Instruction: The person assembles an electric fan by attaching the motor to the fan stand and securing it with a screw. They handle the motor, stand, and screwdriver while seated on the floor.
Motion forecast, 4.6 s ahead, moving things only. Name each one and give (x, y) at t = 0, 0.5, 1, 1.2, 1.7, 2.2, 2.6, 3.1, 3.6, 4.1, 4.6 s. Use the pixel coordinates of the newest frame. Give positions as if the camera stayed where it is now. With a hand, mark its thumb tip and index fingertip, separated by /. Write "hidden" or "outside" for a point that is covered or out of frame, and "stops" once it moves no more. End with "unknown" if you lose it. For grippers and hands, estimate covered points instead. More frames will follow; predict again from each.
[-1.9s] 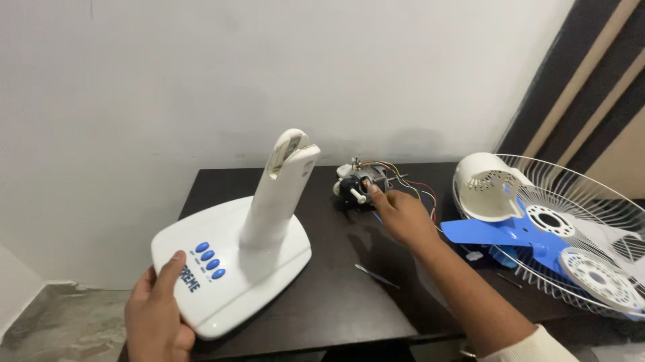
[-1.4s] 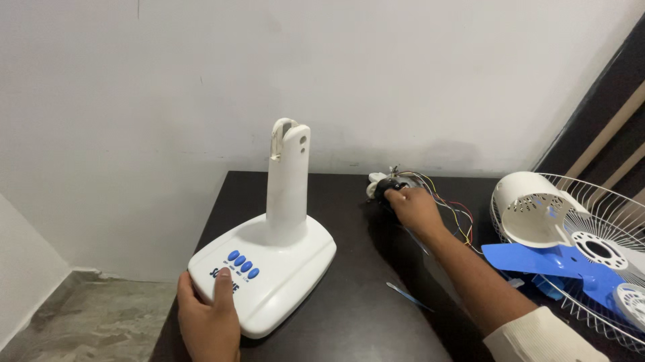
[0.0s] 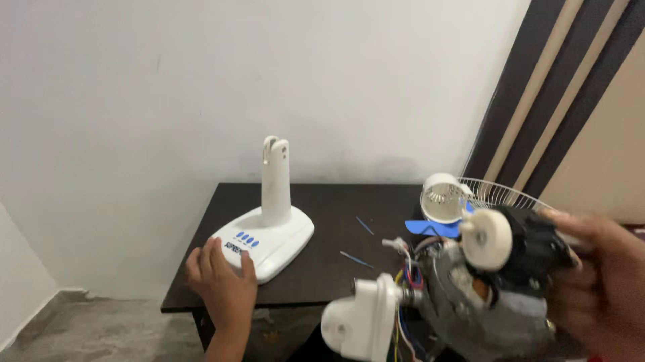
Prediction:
fan motor with wires and white bracket: (479, 287) outside outside outside outside outside outside outside outside outside outside
left hand: (252, 259)/(221, 239) outside outside outside outside outside outside outside outside outside outside
right hand: (549, 219)/(566, 260) (462, 360)/outside outside outside outside outside outside outside outside outside outside

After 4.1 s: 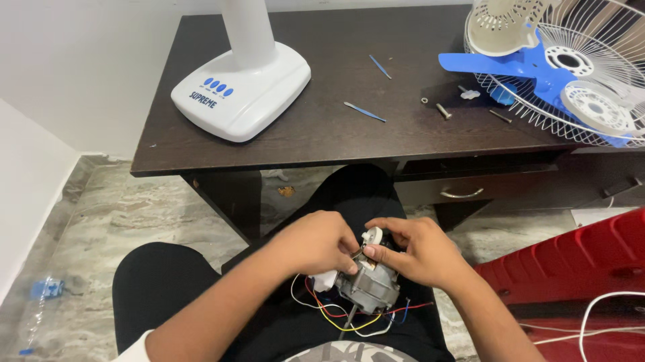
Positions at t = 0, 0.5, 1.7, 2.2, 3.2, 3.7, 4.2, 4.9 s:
fan motor with wires and white bracket: (367, 280) (372, 298) (382, 311) (385, 305) (390, 312) (397, 311) (400, 313) (402, 314)
left hand: (353, 269)/(353, 255) (369, 288)/(366, 281) (384, 306)/(384, 296) (392, 302)/(391, 294) (399, 303)/(401, 296) (410, 304)/(404, 289) (413, 309)/(408, 299) (417, 316)/(411, 304)
right hand: (367, 252)/(370, 227) (382, 285)/(375, 249) (405, 304)/(402, 267) (403, 305)/(418, 277) (414, 309)/(407, 263) (421, 311)/(418, 266) (413, 309)/(430, 286) (412, 315)/(431, 291)

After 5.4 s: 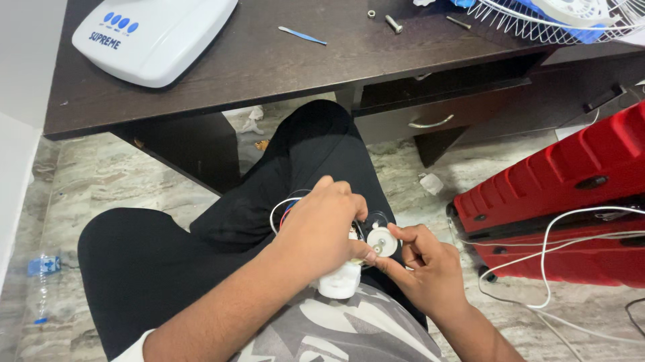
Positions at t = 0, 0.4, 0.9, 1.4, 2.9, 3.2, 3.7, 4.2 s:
fan motor with wires and white bracket: (359, 259) (353, 255) (353, 248) (352, 243) (322, 225) (323, 230) stops
left hand: (370, 265)/(358, 222) (368, 262)/(362, 220) (367, 252)/(366, 228) (367, 245)/(366, 226) (336, 216)/(324, 186) (335, 219)/(325, 187) (332, 218)/(322, 181) (316, 194)/(328, 181)
right hand: (376, 260)/(394, 234) (374, 273)/(392, 234) (362, 283)/(346, 259) (345, 286)/(343, 256) (323, 287)/(355, 274) (329, 286)/(354, 273) (358, 282)/(363, 260) (359, 243)/(362, 245)

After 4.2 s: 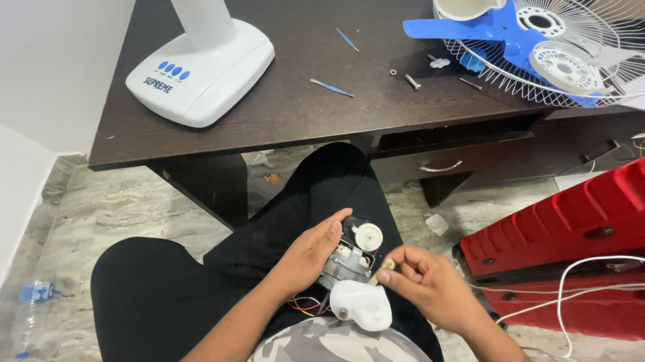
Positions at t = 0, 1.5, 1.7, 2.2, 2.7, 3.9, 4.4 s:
fan motor with wires and white bracket: (350, 265) (363, 259) (357, 261) (352, 260) stops
left hand: (343, 227)/(350, 214) (377, 268)/(359, 218) (374, 264)/(362, 223) (370, 260)/(364, 226) (368, 261)/(364, 229) (364, 258)/(356, 225) (363, 255)/(345, 224)
right hand: (381, 277)/(383, 279) (384, 248)/(389, 248) (399, 260)/(396, 257) (384, 283)/(371, 273) (378, 281)/(362, 275) (440, 265)/(429, 254) (391, 243)/(383, 246)

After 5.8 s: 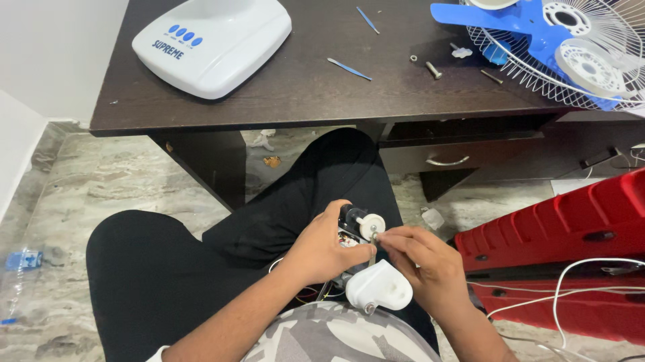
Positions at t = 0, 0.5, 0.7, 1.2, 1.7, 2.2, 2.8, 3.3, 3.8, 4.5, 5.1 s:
fan motor with wires and white bracket: (361, 253) (368, 255) (367, 256) (369, 254) (367, 254) (368, 255) (373, 249) (365, 251) (365, 243) (330, 243) (318, 242)
thin blue screwdriver: (350, 69) (350, 69) (350, 69) (350, 69) (350, 69) (350, 69) (350, 69) (350, 69) (350, 69) (350, 69) (375, 74)
left hand: (371, 254)/(346, 207) (376, 256)/(347, 205) (378, 257)/(348, 206) (381, 257)/(349, 204) (379, 254)/(348, 203) (381, 257)/(351, 208) (388, 264)/(354, 209) (361, 249)/(350, 217) (383, 256)/(353, 220) (344, 224)/(334, 216) (334, 238)/(295, 206)
right hand: (385, 250)/(383, 235) (390, 252)/(392, 237) (389, 250)/(397, 248) (391, 252)/(394, 242) (408, 264)/(400, 254) (395, 257)/(393, 241) (397, 260)/(403, 248) (391, 259)/(401, 262) (404, 224)/(402, 233) (379, 134)/(387, 97) (377, 130)/(380, 98)

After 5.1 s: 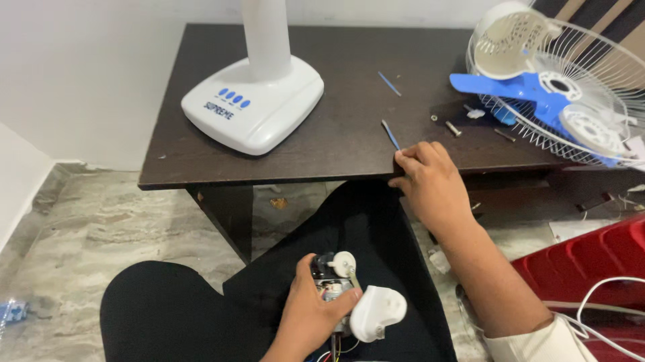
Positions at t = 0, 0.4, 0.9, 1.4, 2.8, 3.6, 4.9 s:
fan motor with wires and white bracket: (341, 294) (342, 297) (346, 291) (348, 295) (347, 296) (351, 294) (354, 292)
thin blue screwdriver: (391, 136) (387, 146) (382, 253) (384, 286) (381, 286) (386, 288) (395, 283)
left hand: (358, 290)/(314, 256) (357, 295)/(313, 264) (353, 287)/(316, 252) (356, 297)/(327, 248) (355, 299)/(329, 251) (357, 305)/(334, 248) (363, 309)/(335, 247)
right hand: (394, 185)/(396, 157) (388, 191)/(392, 160) (400, 261)/(395, 252) (399, 301)/(393, 289) (399, 306)/(391, 291) (401, 289)/(395, 289) (394, 292)/(392, 279)

